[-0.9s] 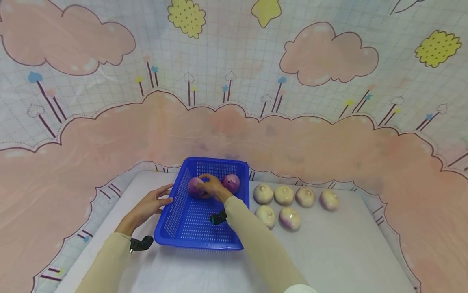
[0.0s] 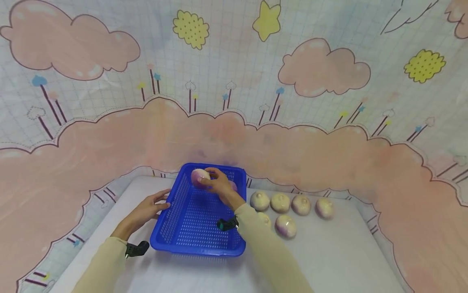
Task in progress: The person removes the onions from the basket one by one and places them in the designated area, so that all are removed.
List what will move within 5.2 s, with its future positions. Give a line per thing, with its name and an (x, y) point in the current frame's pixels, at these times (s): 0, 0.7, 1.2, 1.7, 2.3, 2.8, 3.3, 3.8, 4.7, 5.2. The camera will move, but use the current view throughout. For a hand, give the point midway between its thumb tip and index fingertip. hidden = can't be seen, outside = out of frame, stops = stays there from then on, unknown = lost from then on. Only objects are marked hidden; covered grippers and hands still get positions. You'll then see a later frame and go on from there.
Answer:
purple and white onion: (200, 177) (222, 176) (242, 181) (264, 192) (285, 204) (306, 212) (312, 221) (308, 225) (308, 229) (308, 229)
right hand: (197, 175) (220, 173) (240, 179) (262, 190) (283, 203) (301, 209) (306, 218) (303, 224) (305, 217) (287, 210)

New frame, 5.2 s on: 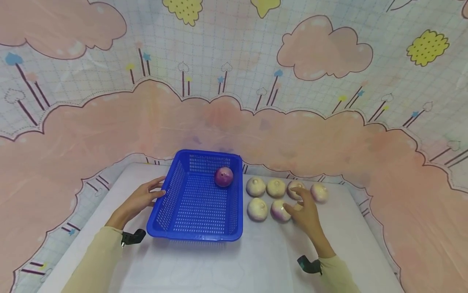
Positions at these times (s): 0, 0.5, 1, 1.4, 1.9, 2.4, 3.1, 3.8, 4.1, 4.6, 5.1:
purple and white onion: (224, 177) (224, 177) (224, 177) (224, 177) (224, 177) (224, 177) (218, 180) (215, 183) (215, 184) (211, 183) (211, 178)
right hand: (283, 197) (257, 183) (233, 174) (224, 167) (209, 162) (211, 164) (209, 171) (205, 179) (205, 179) (204, 174) (206, 172)

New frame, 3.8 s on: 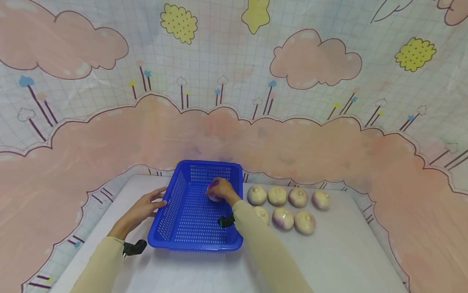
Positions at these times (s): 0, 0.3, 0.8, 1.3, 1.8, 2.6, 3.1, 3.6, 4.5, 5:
purple and white onion: (215, 191) (214, 192) (211, 190) (210, 186) (213, 182) (235, 182) (253, 185) (272, 190) (297, 199) (317, 207)
right hand: (205, 187) (205, 188) (205, 183) (206, 180) (210, 177) (234, 179) (253, 183) (272, 188) (296, 198) (317, 205)

